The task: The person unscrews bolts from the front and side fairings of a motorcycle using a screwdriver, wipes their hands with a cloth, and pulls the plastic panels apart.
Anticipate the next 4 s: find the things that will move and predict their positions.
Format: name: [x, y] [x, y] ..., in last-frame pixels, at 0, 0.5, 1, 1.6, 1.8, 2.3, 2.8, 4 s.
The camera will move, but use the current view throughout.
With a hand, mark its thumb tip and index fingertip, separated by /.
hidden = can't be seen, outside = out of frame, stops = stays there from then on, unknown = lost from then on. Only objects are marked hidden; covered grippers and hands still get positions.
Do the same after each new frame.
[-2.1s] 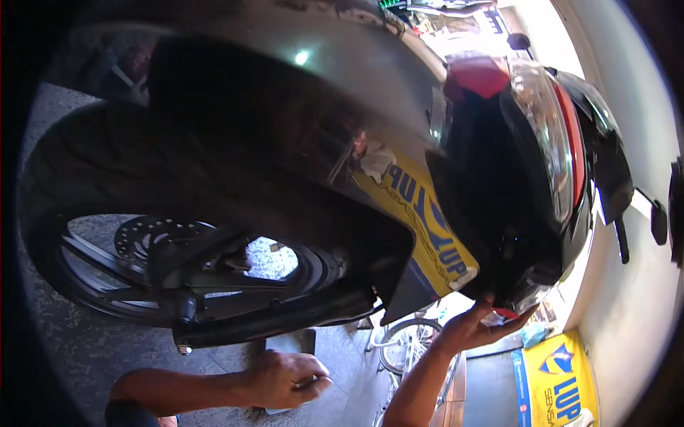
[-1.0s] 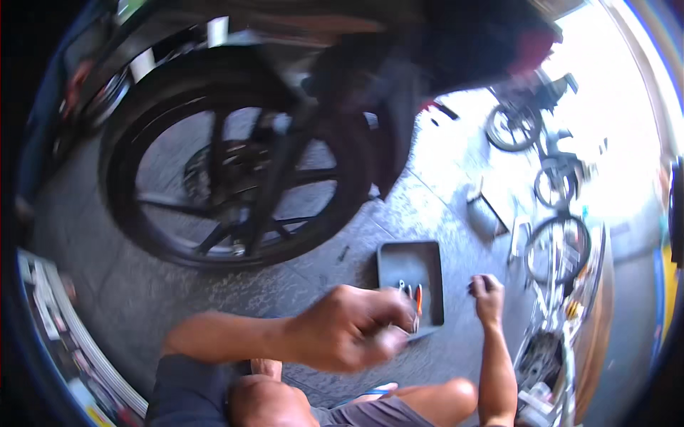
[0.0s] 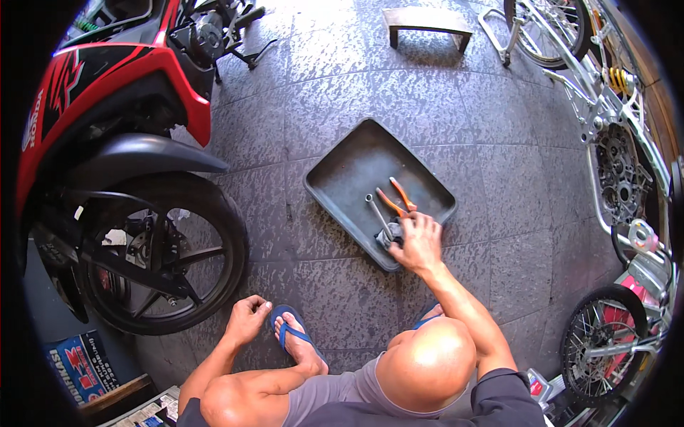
dark rectangular plastic tray: [378, 192] [378, 192] [378, 192] [378, 192] [378, 192] [377, 194] [398, 203] [323, 141]
orange-handled pliers and wrench bunch: [398, 206] [399, 198] [383, 193] [463, 191] [462, 201] [466, 210] [446, 198] [501, 232]
dirty grey cloth rag: [391, 236] [391, 233] [377, 220] [414, 198] [415, 216] [416, 215] [403, 251] [410, 301]
left hand: [268, 304]/[265, 309] [264, 292]/[259, 296] [280, 268]/[274, 274] [325, 283]/[316, 280] [365, 262]/[351, 267] [391, 253]/[387, 262] [361, 261]/[346, 269] [349, 304]/[340, 304]
right hand: [395, 241]/[405, 221] [392, 206]/[395, 198] [388, 204]/[396, 193] [462, 183]/[453, 178] [465, 192]/[455, 192] [479, 200]/[461, 198] [443, 197]/[435, 192] [516, 287]/[511, 210]

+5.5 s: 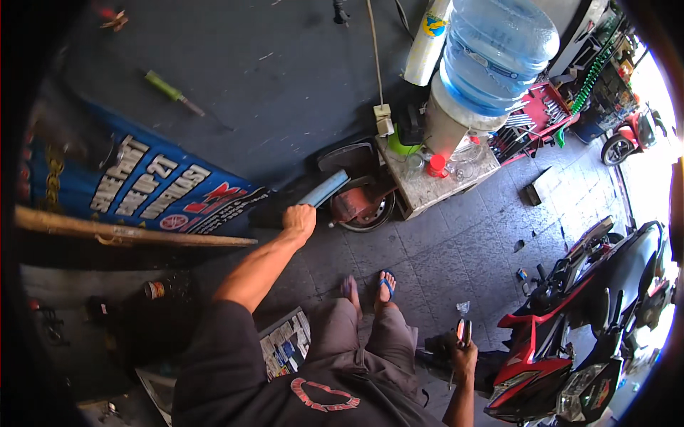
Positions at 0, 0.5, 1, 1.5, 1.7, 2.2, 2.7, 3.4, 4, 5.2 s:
dark rectangular plastic tray: [305, 199] [351, 157] [347, 169] stops
orange-handled pliers and wrench bunch: [464, 333] [413, 381] [437, 337] [470, 293] [467, 252] [560, 228] [573, 147] [530, 109] [526, 122] [538, 117]
dirty grey cloth rag: [439, 351] [382, 384] [405, 344] [433, 298] [424, 259] [494, 218] [504, 172] [542, 173] [547, 162] [520, 120]
left hand: [310, 212]/[308, 213] [358, 182]/[357, 181] [349, 160]/[345, 151] [365, 163]/[354, 156] [414, 214]/[415, 226] [523, 186]/[522, 193] [527, 139]/[525, 146] [544, 146]/[543, 155] [550, 136]/[549, 143] [537, 115]/[541, 119]
right hand: [455, 344]/[457, 344] [399, 381]/[403, 382] [422, 341]/[434, 336] [452, 290]/[453, 287] [452, 249]/[452, 248] [553, 224]/[551, 227] [567, 141]/[568, 146] [534, 104]/[537, 110] [531, 123]/[528, 120] [556, 121]/[556, 123]

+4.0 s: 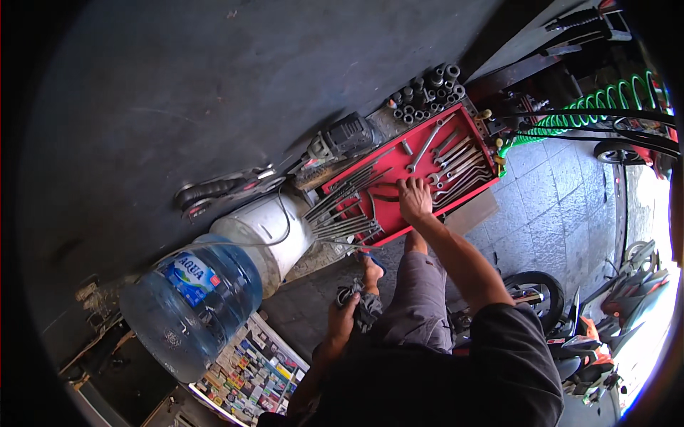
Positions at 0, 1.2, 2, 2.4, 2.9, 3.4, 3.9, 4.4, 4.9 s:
orange-handled pliers and wrench bunch: [393, 192] [411, 191] hidden hidden hidden hidden hidden hidden hidden
dirty grey cloth rag: [361, 304] [372, 203] [372, 203] hidden hidden hidden hidden hidden hidden
left hand: [355, 294]/[358, 296] [344, 259]/[355, 261] [372, 308]/[375, 302] [426, 324]/[431, 318] [479, 289]/[479, 286] [469, 374]/[471, 368] [476, 377]/[481, 369] [370, 372]/[370, 369] [311, 394]/[310, 394]
right hand: [403, 193]/[402, 184] [456, 190]/[459, 187] [396, 233]/[399, 229] [365, 245]/[365, 249] [361, 336]/[361, 334] [414, 410]/[423, 402] [379, 416]/[384, 404] [351, 417]/[356, 411] [272, 423]/[272, 422]

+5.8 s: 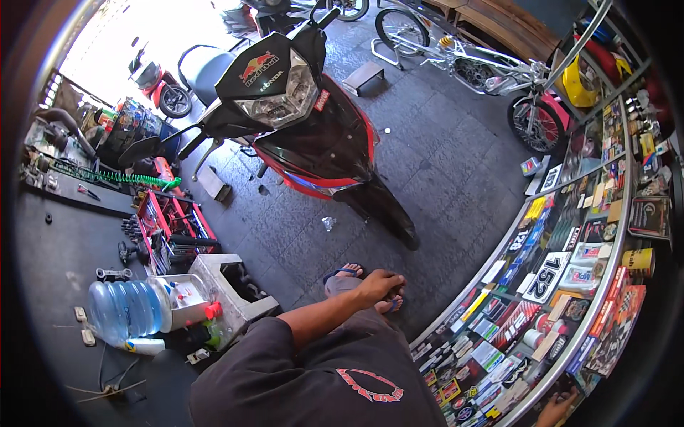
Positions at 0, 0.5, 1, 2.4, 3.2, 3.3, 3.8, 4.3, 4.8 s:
red and black screwdriver: hidden hidden hidden [328, 13] [317, 83] [322, 84] [340, 83] [338, 87] [348, 100]
left hand: [403, 277]/[407, 284] [430, 265]/[433, 272] [489, 207]/[487, 219] [341, 59]/[351, 50] [335, 98]/[331, 97] [338, 97]/[333, 97] [352, 93]/[350, 91] [343, 81]/[342, 87] [343, 98]/[317, 94]

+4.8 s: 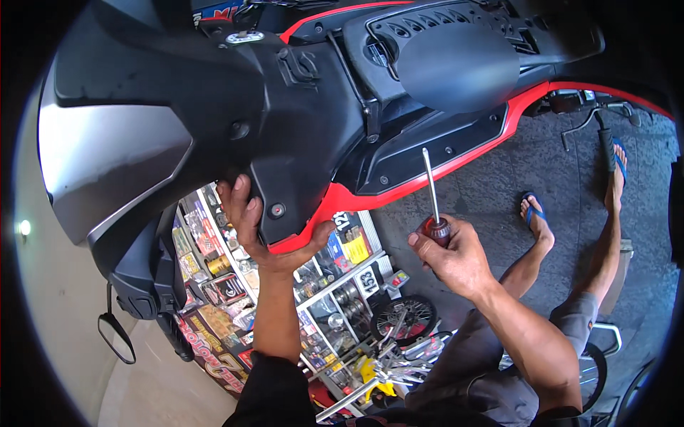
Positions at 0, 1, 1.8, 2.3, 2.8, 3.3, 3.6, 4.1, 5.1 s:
red and black screwdriver: [436, 225] [374, 257] [520, 250] [485, 271] [483, 300] [464, 282] [451, 294] [472, 280] hidden
left hand: [334, 223]/[259, 200] [309, 221]/[260, 208] [315, 219]/[262, 205] [432, 300]/[404, 285] [456, 282]/[450, 267] [425, 266]/[435, 258] [422, 265]/[431, 260] [429, 264]/[441, 258] [482, 266]/[486, 264]
right hand: [412, 238]/[421, 245] [369, 261]/[373, 248] [516, 244]/[531, 213] [479, 262]/[450, 232] [466, 306]/[445, 246] [443, 286]/[438, 264] [443, 292]/[445, 269] [454, 282]/[456, 264] unknown

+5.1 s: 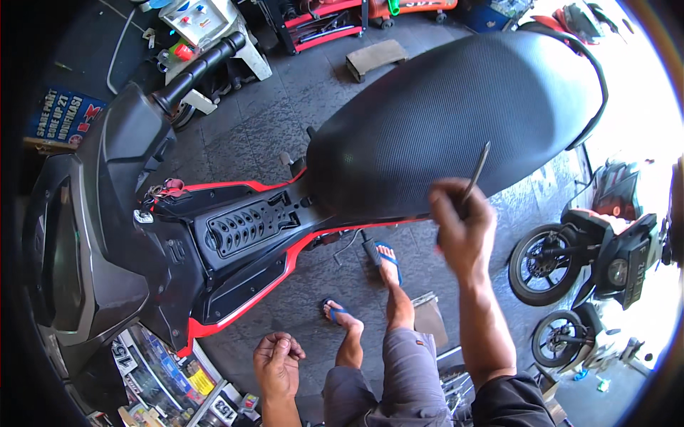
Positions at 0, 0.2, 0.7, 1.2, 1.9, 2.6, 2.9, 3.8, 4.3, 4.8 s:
red and black screwdriver: [463, 201] [459, 134] [304, 340] [318, 326] [262, 343] [212, 325] [202, 326] stops
left hand: [284, 339]/[286, 338] [284, 342]/[287, 338] [252, 355]/[252, 348] [212, 351]/[166, 315] [191, 345]/[167, 323] [198, 348]/[173, 326] [201, 350]/[174, 323] [193, 345]/[165, 312] [197, 352]/[159, 313] [178, 350]/[169, 317]
right hand: [433, 194]/[434, 189] [432, 145]/[431, 138] [284, 345]/[286, 347] [298, 333]/[300, 333] [244, 346]/[245, 350] [193, 333]/[188, 330] [184, 333]/[180, 334] [182, 332]/[188, 325] [185, 328]/[190, 319] [188, 325]/[191, 317]

